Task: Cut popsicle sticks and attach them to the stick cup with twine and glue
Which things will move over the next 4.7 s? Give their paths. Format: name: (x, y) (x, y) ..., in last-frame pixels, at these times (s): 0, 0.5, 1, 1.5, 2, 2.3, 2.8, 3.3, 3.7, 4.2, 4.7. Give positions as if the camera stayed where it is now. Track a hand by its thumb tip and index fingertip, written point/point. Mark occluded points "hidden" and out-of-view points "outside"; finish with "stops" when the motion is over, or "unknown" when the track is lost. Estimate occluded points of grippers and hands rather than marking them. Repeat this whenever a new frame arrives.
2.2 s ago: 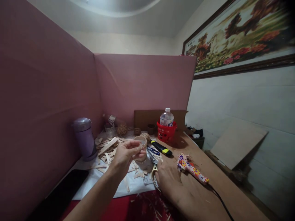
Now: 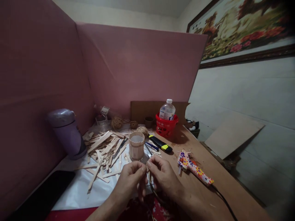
small cut popsicle stick piece: (147, 165) (148, 166) (148, 165) (147, 165) (147, 164) (136, 156) (128, 157) hidden hidden hidden hidden
left hand: (149, 164)/(146, 175) (151, 165)/(147, 176) (148, 164)/(151, 174) (148, 165)/(148, 178) (148, 164)/(147, 172) (138, 157)/(136, 164) (127, 157)/(126, 164) (127, 161)/(126, 166) (132, 170)/(135, 171) (129, 168)/(133, 169) (128, 166)/(132, 168)
right hand: (147, 161)/(149, 169) (148, 158)/(149, 165) (148, 159)/(151, 165) (148, 160)/(148, 165) (150, 157)/(147, 165) (150, 160)/(149, 166) (147, 167)/(144, 170) (150, 162)/(145, 163) (153, 165)/(149, 172) (142, 177)/(141, 173) (144, 172)/(142, 171)

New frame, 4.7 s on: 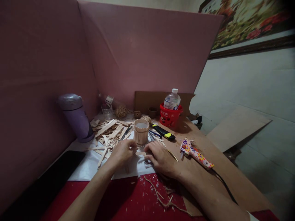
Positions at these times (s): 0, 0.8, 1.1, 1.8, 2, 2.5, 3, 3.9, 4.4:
left hand: (133, 149)/(136, 151) (132, 149)/(135, 152) (129, 139)/(129, 143) (129, 139)/(128, 144) (132, 140)/(131, 144) (147, 148)/(144, 152) (149, 150)/(145, 152) (152, 153)/(146, 154) (152, 154)/(147, 152)
right hand: (148, 154)/(146, 153) (158, 149)/(154, 153) (157, 148)/(152, 150) (151, 147)/(150, 151) (151, 145)/(151, 148) (149, 146)/(149, 146) (151, 145)/(149, 145) (151, 150)/(147, 148) (152, 150)/(146, 149)

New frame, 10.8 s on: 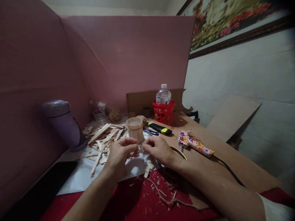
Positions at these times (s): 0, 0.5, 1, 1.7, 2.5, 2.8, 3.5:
left hand: (140, 146)/(136, 143) (140, 146)/(135, 143) (141, 143)/(137, 141) (143, 141)/(140, 144) (142, 140)/(140, 145) stops
right hand: (145, 146)/(144, 150) (143, 148)/(144, 156) (140, 146)/(142, 151) (142, 142)/(143, 151) (142, 140)/(143, 148) (141, 144)/(145, 149) (141, 143)/(146, 149)

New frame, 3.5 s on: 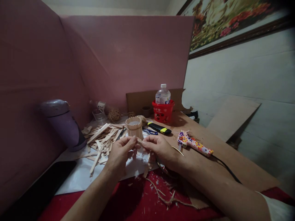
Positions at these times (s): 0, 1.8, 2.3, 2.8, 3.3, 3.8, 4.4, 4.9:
gold-handled scissors: (163, 158) (167, 161) (161, 159) (155, 157) (149, 156) stops
small cut popsicle stick piece: (139, 141) (134, 139) (133, 137) (129, 135) stops
left hand: (140, 138)/(140, 142) (136, 139)/(135, 143) (134, 135)/(132, 140) (131, 134)/(129, 138) stops
right hand: (140, 142)/(145, 148) (163, 176)/(164, 171) unknown

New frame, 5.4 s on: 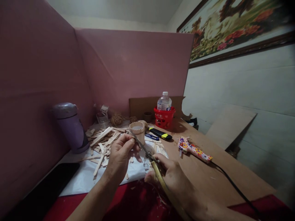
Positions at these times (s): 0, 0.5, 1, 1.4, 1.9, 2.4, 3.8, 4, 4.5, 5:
gold-handled scissors: (153, 162) (153, 160) (160, 159) (159, 161) (157, 164) stops
small cut popsicle stick piece: (134, 139) (138, 141) (140, 142) (139, 142) (142, 145) (144, 144) (147, 148) stops
left hand: (138, 140)/(134, 143) (142, 142)/(138, 146) (141, 141)/(138, 146) (138, 140)/(137, 143) (142, 143)/(141, 148) (145, 144)/(145, 150) (149, 146)/(148, 151) (149, 146)/(148, 152) (149, 146)/(148, 151) (152, 148)/(150, 152)
right hand: (145, 175)/(150, 171) (146, 176)/(150, 168) (149, 164)/(153, 161) unknown

